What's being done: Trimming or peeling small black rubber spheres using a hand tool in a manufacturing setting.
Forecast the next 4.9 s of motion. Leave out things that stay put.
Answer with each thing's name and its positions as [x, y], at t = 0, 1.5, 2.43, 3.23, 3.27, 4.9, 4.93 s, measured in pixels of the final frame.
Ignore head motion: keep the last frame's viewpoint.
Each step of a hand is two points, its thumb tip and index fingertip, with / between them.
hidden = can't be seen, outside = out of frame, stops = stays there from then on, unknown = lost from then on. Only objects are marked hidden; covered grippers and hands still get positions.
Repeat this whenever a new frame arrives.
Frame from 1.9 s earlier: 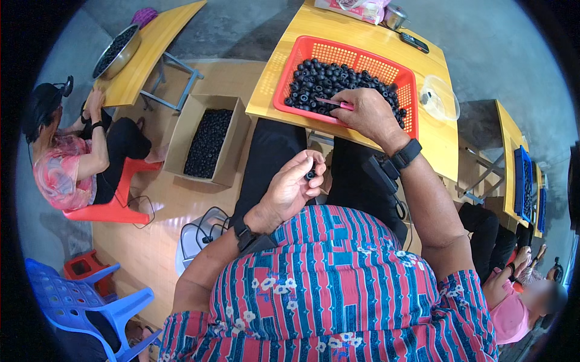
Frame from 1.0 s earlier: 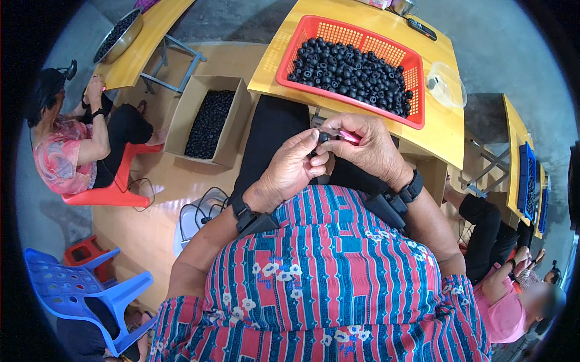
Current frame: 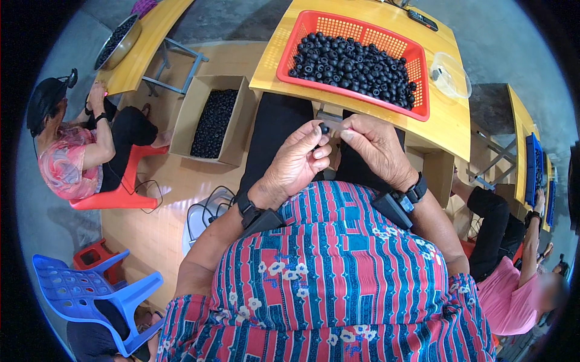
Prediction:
pink-handled trimming knife: [339, 126] [336, 125] [345, 139] [360, 72] [357, 71] [349, 105] [347, 109]
right hand: [345, 136]/[344, 134] [342, 132]/[347, 135] [336, 142]/[329, 125] [356, 80]/[354, 69] [353, 79]/[351, 67] [340, 123]/[337, 115] [338, 126]/[335, 117]

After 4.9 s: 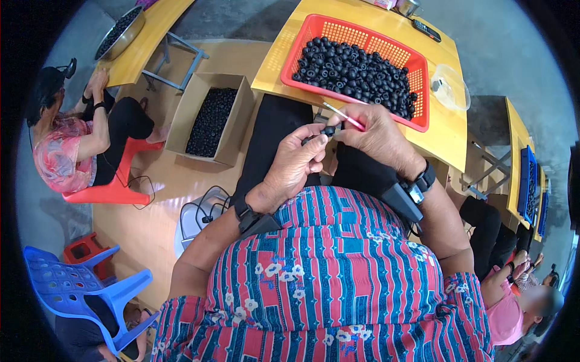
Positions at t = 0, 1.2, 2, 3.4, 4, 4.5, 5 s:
pink-handled trimming knife: [347, 118] [332, 144] [330, 141] [337, 141] [328, 139] [329, 139] [332, 126]
handful of black rubber spheres: [306, 142] [308, 150] stops
black rubber sphere: [329, 131] [314, 134] [315, 134] hidden [317, 130] [317, 132] [317, 136]
left hand: [322, 137]/[327, 130] [302, 131]/[316, 135] [306, 132]/[316, 135] [310, 133]/[321, 132] [308, 135]/[320, 130] [310, 136]/[320, 131] [310, 134]/[321, 136]
right hand: [338, 134]/[335, 125] [330, 151]/[333, 144] [331, 146]/[337, 142] [325, 143]/[326, 130] [328, 148]/[334, 144] [329, 147]/[334, 144] [336, 136]/[336, 137]

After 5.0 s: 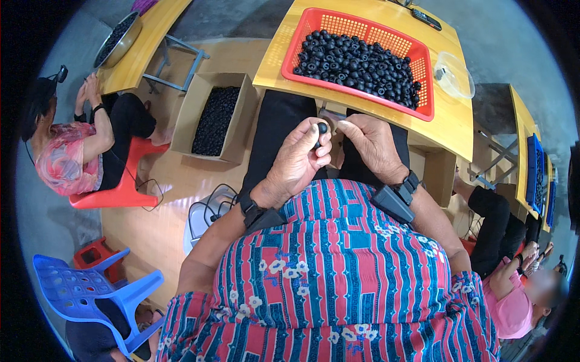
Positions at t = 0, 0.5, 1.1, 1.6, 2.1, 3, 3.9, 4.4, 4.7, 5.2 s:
pink-handled trimming knife: [337, 119] [343, 131] [373, 115] [375, 71] [366, 72] [364, 67] [347, 121] [345, 124] [340, 125] [338, 116]
black rubber sphere: hidden hidden hidden hidden hidden hidden [341, 133] [326, 130] stops
left hand: [315, 127]/[326, 129] [317, 126]/[329, 124] [310, 127]/[321, 128] [311, 129]/[316, 135] [319, 134]/[325, 133] [318, 134]/[326, 133] [334, 140]/[338, 138] [316, 123]/[329, 130] [317, 125]/[329, 133] [312, 123]/[325, 128]
right hand: [341, 128]/[342, 129] [331, 139]/[328, 121] [358, 115]/[360, 108] [374, 80]/[374, 70] [369, 80]/[371, 76] [366, 80]/[369, 73] [354, 136]/[351, 128] [335, 140]/[332, 122] [332, 139]/[329, 124] [347, 129]/[346, 125]

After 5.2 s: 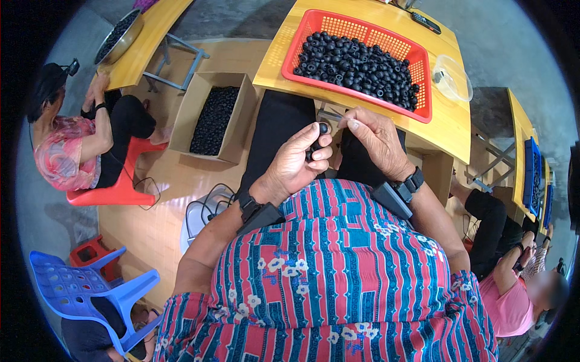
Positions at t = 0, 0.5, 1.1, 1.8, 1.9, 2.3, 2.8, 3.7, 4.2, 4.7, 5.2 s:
pink-handled trimming knife: [338, 117] [338, 137] [336, 136] [347, 125] [346, 128] [345, 123] [342, 128] [353, 62] [364, 69] [354, 124] [343, 121]
black rubber sphere: [323, 129] [322, 128] [322, 128] [324, 130] [325, 132] [326, 132] [324, 144] hidden hidden hidden hidden
black rubber sphere: hidden hidden hidden hidden hidden hidden hidden hidden [350, 74] [332, 131] [326, 129]
left hand: [312, 123]/[324, 129] [310, 124]/[323, 131] [314, 127]/[322, 130] [316, 127]/[324, 131] [317, 127]/[326, 131] [318, 128]/[325, 131] [318, 130]/[326, 136] [311, 131]/[315, 140] [314, 133]/[324, 138] [322, 132]/[332, 133] [317, 129]/[326, 133]
right hand: [347, 129]/[346, 126] [338, 146]/[341, 138] [338, 142]/[342, 140] [335, 135]/[333, 124] [331, 140]/[329, 123] [330, 133]/[326, 130] [327, 136]/[328, 135] [346, 71]/[360, 69] [353, 81]/[352, 73] [337, 141]/[329, 129] [350, 135]/[346, 132]

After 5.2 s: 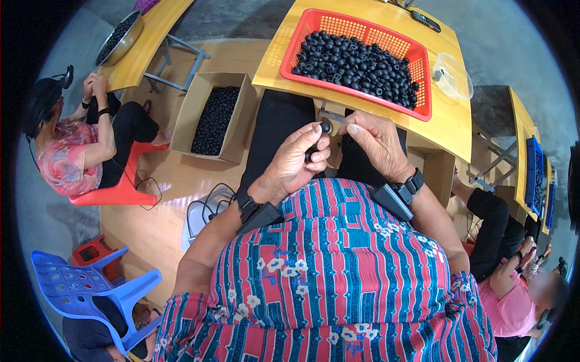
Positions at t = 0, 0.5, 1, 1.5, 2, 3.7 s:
pink-handled trimming knife: [342, 119] [341, 136] [341, 135] [343, 119] [350, 129] [338, 125]
right hand: [348, 133]/[345, 130] [342, 144]/[344, 139] [343, 142]/[345, 139] [349, 128]/[346, 135] [336, 143]/[331, 125] [344, 135]/[344, 137]

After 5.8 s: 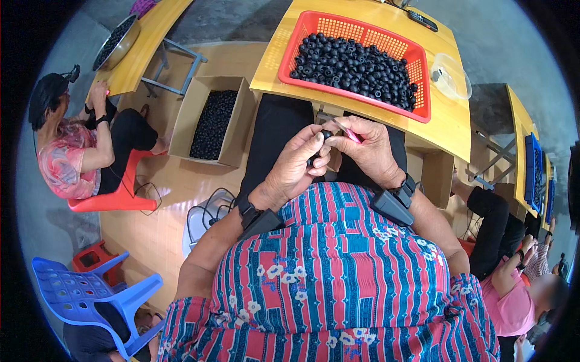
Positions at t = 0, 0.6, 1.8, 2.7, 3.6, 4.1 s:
pink-handled trimming knife: [345, 130] [343, 138] [337, 69] [353, 117] [338, 130] [340, 130]
handful of black rubber spheres: [313, 158] [313, 160] [256, 124] hidden hidden hidden
black rubber sphere: hidden hidden hidden [345, 120] [326, 122] [327, 123]
left hand: [317, 136]/[330, 128] [317, 134]/[323, 135] [253, 110]/[258, 107] [334, 120]/[342, 113] [318, 126]/[326, 118] [320, 122]/[329, 117]
right hand: [330, 143]/[329, 125] [331, 142]/[333, 138] [338, 79]/[333, 66] [349, 128]/[347, 111] [340, 142]/[342, 133] [341, 143]/[344, 133]

